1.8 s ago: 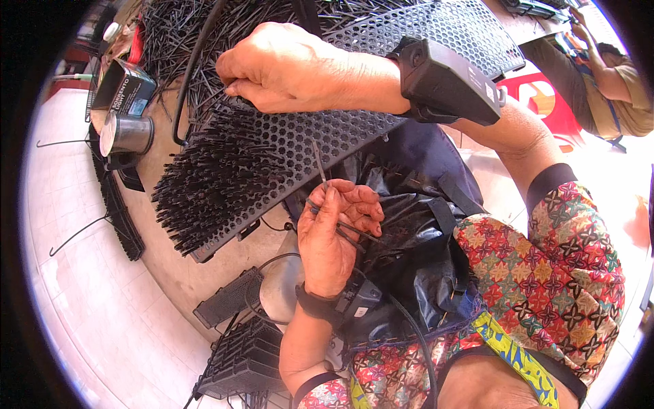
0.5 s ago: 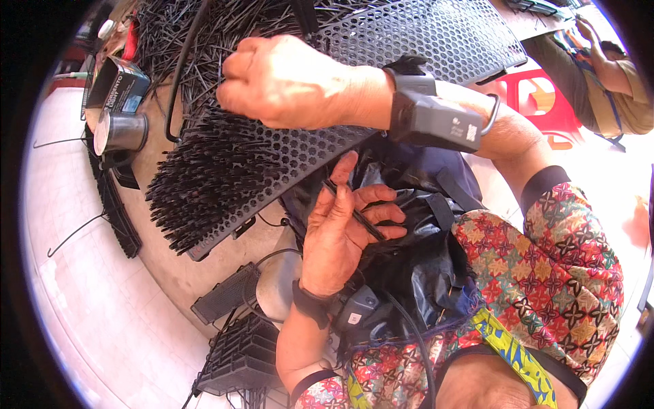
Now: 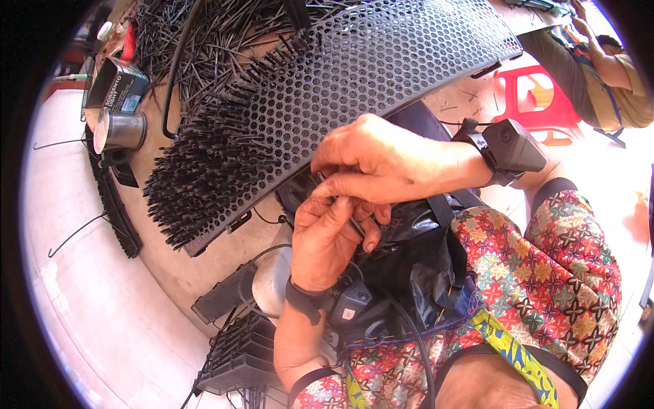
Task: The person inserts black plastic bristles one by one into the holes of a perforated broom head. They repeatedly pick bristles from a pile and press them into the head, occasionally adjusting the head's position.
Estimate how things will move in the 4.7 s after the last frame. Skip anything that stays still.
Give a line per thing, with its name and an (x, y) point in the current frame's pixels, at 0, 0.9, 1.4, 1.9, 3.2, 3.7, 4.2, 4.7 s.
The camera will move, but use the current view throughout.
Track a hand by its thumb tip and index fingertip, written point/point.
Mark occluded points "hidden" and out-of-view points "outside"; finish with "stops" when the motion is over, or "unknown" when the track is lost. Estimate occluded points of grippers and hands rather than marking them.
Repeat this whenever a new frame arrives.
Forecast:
small bunch of black bristles: (348, 218) (337, 170) (286, 57) (259, 66) hidden hidden hidden hidden
left hand: (337, 199)/(365, 181) (348, 201)/(363, 177) (353, 203)/(350, 157) (355, 200)/(355, 161) (86, 102)/(96, 93) (144, 22)/(142, 22) (207, 50)/(183, 32) (222, 45)/(189, 26)
right hand: (330, 188)/(328, 173) (322, 145)/(327, 138) (283, 34)/(289, 22) (253, 53)/(257, 38) (439, 182)/(439, 174) (444, 188)/(446, 177) (459, 207)/(459, 193) (459, 211)/(459, 201)

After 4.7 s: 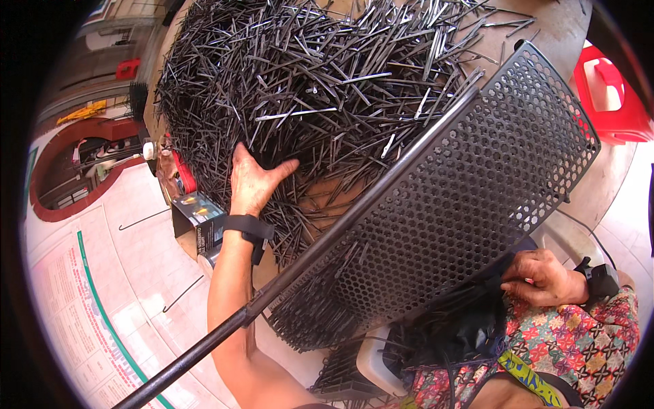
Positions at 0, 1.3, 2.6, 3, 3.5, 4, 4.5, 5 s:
large bundle of black bristles: hidden hidden hidden hidden hidden hidden (222, 150) (227, 128)
left hand: (288, 162)/(244, 146) (295, 158)/(259, 149) (261, 201)/(240, 180) (286, 226)/(249, 177) (298, 199)/(270, 167) (273, 182)/(259, 177) (215, 182)/(203, 164) (229, 142)/(224, 131)
right hand: (508, 290)/(508, 284) (506, 286)/(506, 278) (500, 262)/(502, 254) (499, 252)/(501, 244) (503, 261)/(505, 250) (504, 258)/(510, 249) (529, 203)/(525, 193) (276, 132)/(202, 103)

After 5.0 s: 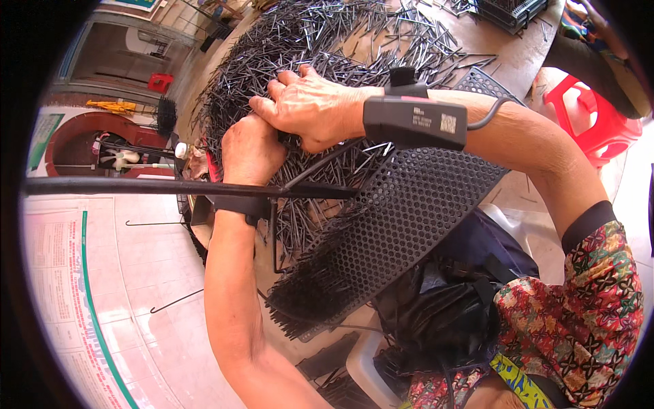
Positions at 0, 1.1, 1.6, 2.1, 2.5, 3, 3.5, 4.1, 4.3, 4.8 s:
large bundle of black bristles: (274, 125) (228, 141) (238, 245) (386, 263) (395, 270) (401, 275) stops
black plastic bristle: hidden hidden hidden hidden hidden hidden hidden (375, 250) (341, 230) hidden
left hand: (271, 137)/(269, 130) (243, 164)/(238, 157) (256, 242)/(263, 235) (409, 273)/(405, 263) (419, 280)/(414, 268) (426, 287)/(419, 273) (430, 291)/(421, 275) stops
right hand: (308, 134)/(263, 100) (362, 66)/(357, 59) (369, 180)/(360, 175) (385, 233)/(381, 226) (392, 249)/(388, 236) (339, 210)/(336, 199) (340, 232)/(340, 225) (358, 242)/(350, 235) (332, 219)/(329, 211) (334, 247)/(328, 248)

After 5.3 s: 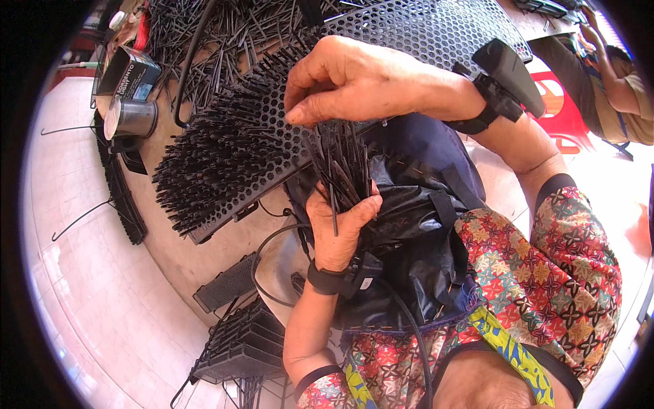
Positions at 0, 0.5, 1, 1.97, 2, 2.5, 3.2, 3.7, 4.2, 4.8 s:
large bundle of black bristles: (342, 174) (347, 175) (348, 178) (349, 180) (348, 179) (333, 177) (340, 178) (339, 177) (333, 157) (348, 176)
black plastic bristle: hidden (326, 140) (279, 52) hidden hidden hidden hidden hidden hidden hidden
left hand: (375, 200)/(366, 183) (377, 201)/(369, 185) (378, 203)/(370, 187) (378, 202)/(371, 189) (378, 202)/(371, 189) (373, 203)/(358, 174) (375, 201)/(362, 180) (374, 201)/(364, 181) (361, 188)/(355, 184) (379, 197)/(370, 185)
right hand: (298, 129)/(300, 115) (320, 120)/(318, 111) (288, 22)/(287, 8) (270, 81)/(259, 65) (267, 80)/(259, 63) (336, 129)/(333, 120) (271, 49)/(266, 34) (277, 95)/(273, 82) (383, 242)/(349, 220) (291, 68)/(276, 43)

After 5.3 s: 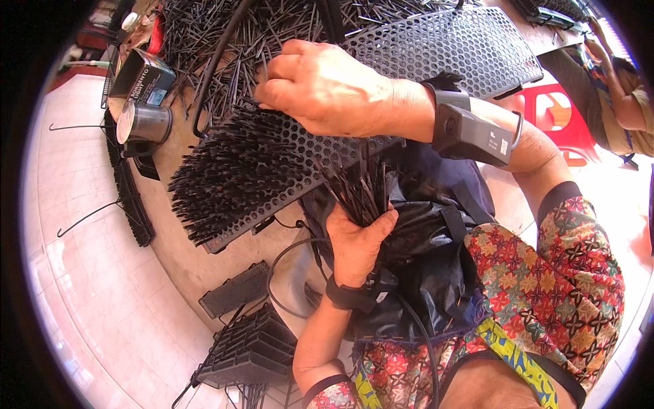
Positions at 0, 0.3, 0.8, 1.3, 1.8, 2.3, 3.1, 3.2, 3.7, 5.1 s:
left hand: (392, 214)/(384, 200) (393, 213)/(384, 199) (395, 214)/(382, 196) (396, 215)/(381, 197) (397, 216)/(382, 199) (397, 217)/(386, 199) (394, 215)/(381, 197) (392, 215)/(380, 198) (397, 225)/(388, 202) (392, 222)/(377, 187)
right hand: (288, 105)/(273, 94) (284, 110)/(281, 92) (309, 78)/(305, 65) (285, 123)/(280, 114) (305, 157)/(297, 139) (304, 75)/(296, 63) (264, 138)/(255, 118) (273, 132)/(272, 108) (364, 156)/(348, 145) (293, 93)/(297, 77)

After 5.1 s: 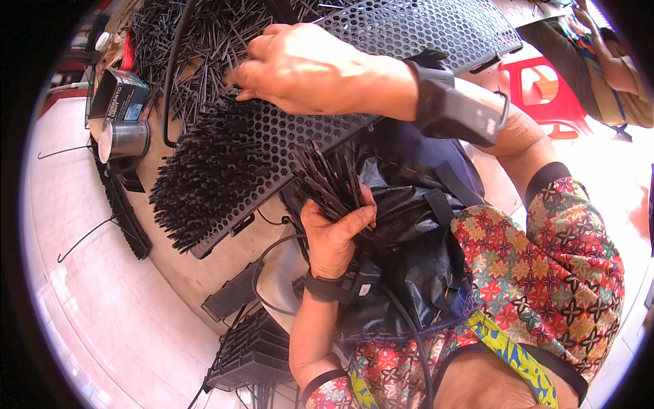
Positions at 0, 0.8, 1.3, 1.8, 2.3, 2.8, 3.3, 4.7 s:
large bundle of black bristles: (332, 186) (335, 189) (335, 187) (335, 187) (340, 186) (339, 186) (339, 186) (348, 199)
black plastic bristle: hidden (315, 96) (255, 70) hidden hidden hidden hidden hidden
black plastic bristle: hidden hidden hidden hidden (324, 122) (288, 57) (289, 63) hidden
left hand: (370, 213)/(353, 178) (371, 213)/(359, 180) (372, 212)/(360, 183) (369, 208)/(354, 176) (373, 207)/(362, 182) (373, 210)/(358, 179) (371, 211)/(360, 180) (380, 233)/(376, 195)
right hand: (254, 94)/(256, 77) (309, 60)/(309, 54) (268, 65)/(264, 52) (311, 165)/(305, 136) (316, 89)/(313, 87) (294, 35)/(293, 23) (302, 41)/(292, 33) (325, 174)/(319, 164)

